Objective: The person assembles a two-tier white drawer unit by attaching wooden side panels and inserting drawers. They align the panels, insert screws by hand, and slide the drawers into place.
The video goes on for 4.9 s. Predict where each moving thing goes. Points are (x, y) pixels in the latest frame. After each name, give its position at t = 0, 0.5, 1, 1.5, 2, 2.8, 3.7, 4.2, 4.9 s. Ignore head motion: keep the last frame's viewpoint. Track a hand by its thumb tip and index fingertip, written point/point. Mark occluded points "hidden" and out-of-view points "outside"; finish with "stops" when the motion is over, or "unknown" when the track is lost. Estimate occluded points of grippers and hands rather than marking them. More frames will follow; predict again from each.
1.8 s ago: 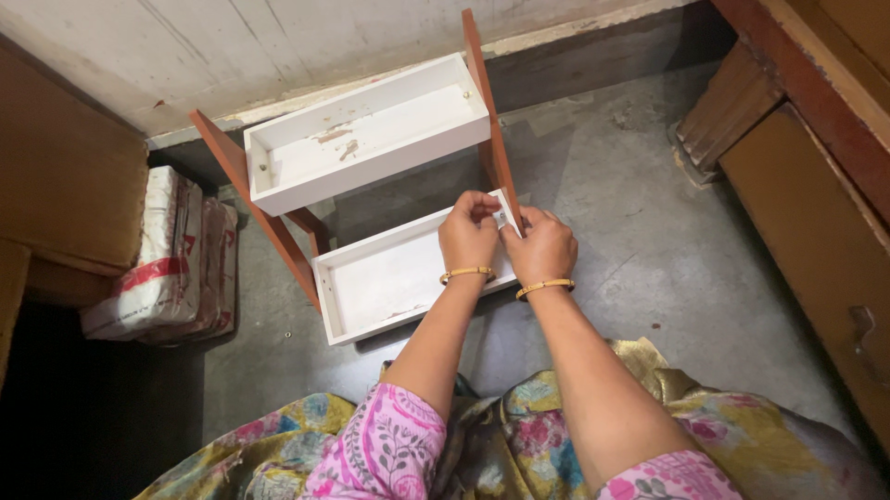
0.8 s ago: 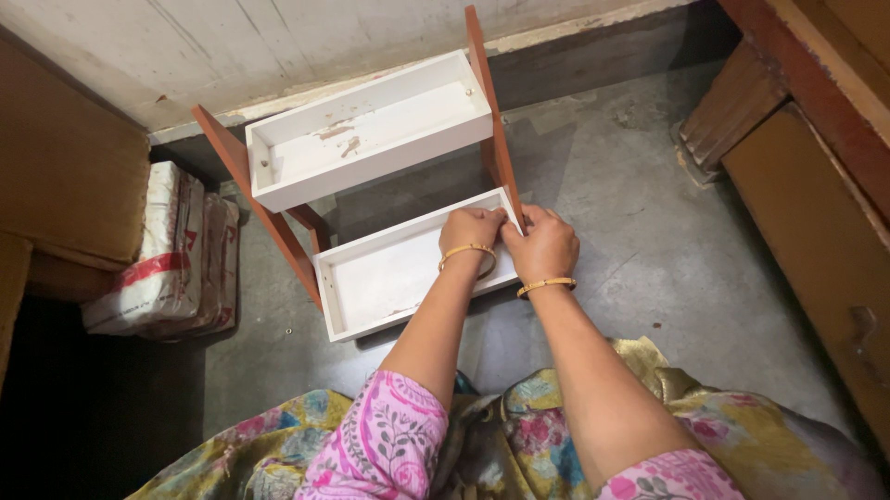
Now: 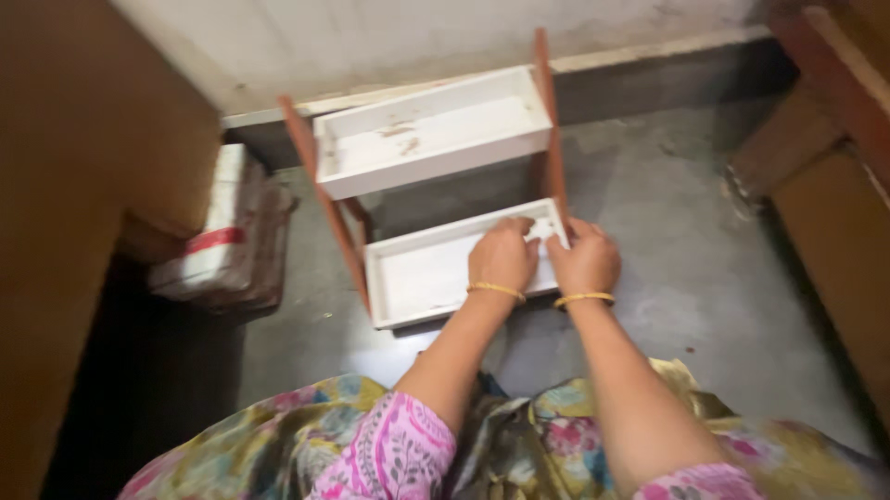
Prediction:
metal screw: hidden (334, 298) (360, 289) (388, 278) (421, 266) (597, 220) (566, 241) (549, 245) hidden
left hand: (536, 239)/(532, 224) (307, 280)/(306, 278) (334, 300)/(338, 297) (328, 303)/(329, 303) (426, 273)/(427, 270) (564, 288)/(534, 260) (571, 281)/(554, 248) (566, 282)/(558, 260) (565, 276)/(556, 257)
right hand: (554, 238)/(565, 222) (469, 240)/(470, 230) (417, 272)/(417, 266) (406, 298)/(402, 292) (427, 285)/(420, 268) (608, 216)/(603, 212) (574, 231)/(572, 225) (561, 240)/(563, 235) (567, 237)/(570, 229)

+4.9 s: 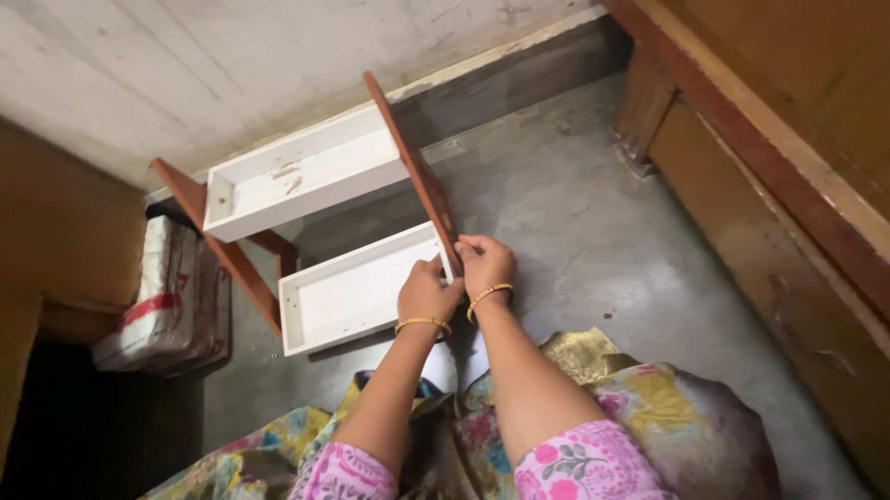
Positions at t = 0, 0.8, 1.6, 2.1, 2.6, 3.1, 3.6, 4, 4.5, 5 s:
two-tier rack with white trays and wooden sides: (355, 257) (353, 262) (363, 247) (359, 241) (357, 249) (353, 249) (315, 269) (315, 269) (315, 269) (367, 252)
left hand: (460, 282)/(452, 265) (436, 302)/(438, 273) (444, 300)/(443, 291) (440, 307)/(437, 293) (442, 301)/(443, 291) (446, 296)/(447, 288) (286, 287)/(286, 277) (261, 363)/(267, 358) (255, 367)/(257, 376) (377, 276)/(380, 271)
right hand: (460, 244)/(463, 235) (476, 241)/(477, 236) (472, 239)/(472, 237) (466, 235)/(467, 235) (461, 237)/(463, 233) (437, 251)/(441, 240) (413, 244)/(423, 229) (336, 285)/(328, 269) (373, 247)/(372, 229) (446, 256)/(448, 245)

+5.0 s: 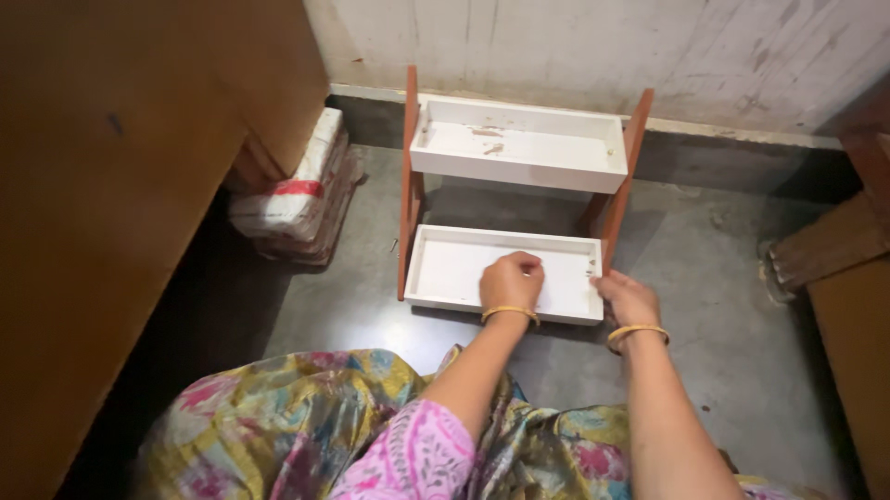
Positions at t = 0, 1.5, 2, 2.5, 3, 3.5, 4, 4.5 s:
left hand: (534, 264)/(535, 260) (582, 270)/(583, 267) (583, 273)/(576, 264) (582, 270)/(577, 260) (580, 269)/(575, 258) (581, 272)/(581, 266) (583, 271)/(580, 267) (565, 268)/(576, 262)

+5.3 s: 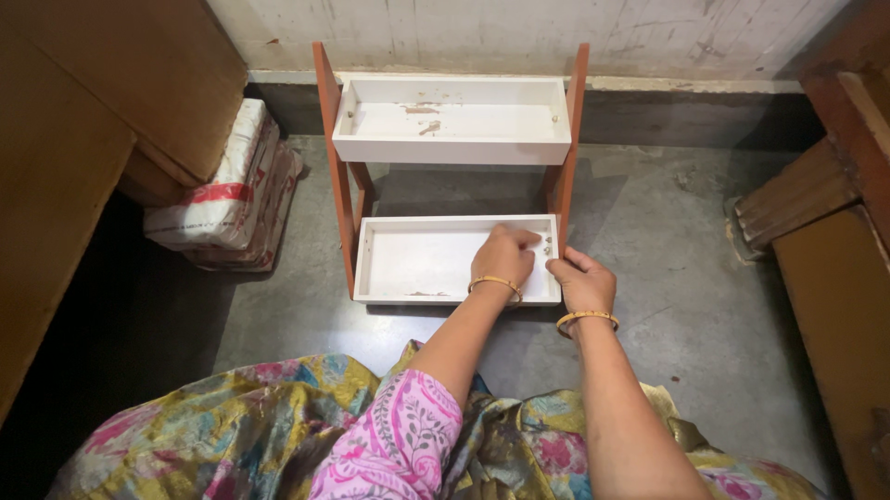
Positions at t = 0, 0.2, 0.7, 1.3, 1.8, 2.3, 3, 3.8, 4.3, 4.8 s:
left hand: (527, 253)/(540, 248) (529, 250)/(541, 247) (545, 251)/(540, 249) (545, 253)/(542, 248) (503, 266)/(512, 254) (302, 233)/(305, 229) (326, 230)/(323, 237) (349, 244)/(349, 247) (350, 240)/(355, 238) (348, 230)/(349, 227)
right hand: (550, 261)/(560, 246) (551, 262)/(559, 247) (550, 262)/(556, 246) (552, 262)/(558, 246) (554, 250)/(582, 227) (390, 305)/(393, 282) (384, 296)/(389, 279) (423, 299)/(415, 295) (425, 296)/(416, 291) (416, 302)/(410, 292)

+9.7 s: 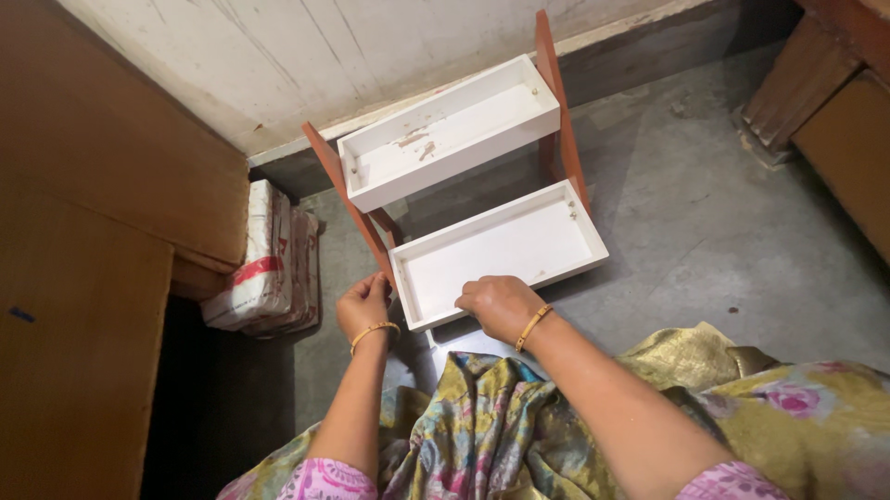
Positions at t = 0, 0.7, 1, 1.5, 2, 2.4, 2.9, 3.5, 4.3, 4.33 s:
left hand: (380, 277)/(382, 279) (388, 280)/(385, 271) (385, 282)/(383, 277) (388, 277)/(392, 275) (395, 281)/(396, 280) (394, 283)/(395, 280) (396, 284)/(396, 276) (367, 296)/(367, 288) (377, 286)/(367, 288) (377, 283)/(369, 285)
right hand: (476, 307)/(470, 312) (476, 309)/(467, 309) (479, 310)/(466, 309) (405, 332)/(421, 312) (413, 316)/(421, 302) (413, 322)/(424, 306) (418, 321)/(425, 306) (402, 320)/(416, 295) (422, 276)/(426, 272) (421, 276)/(425, 272)

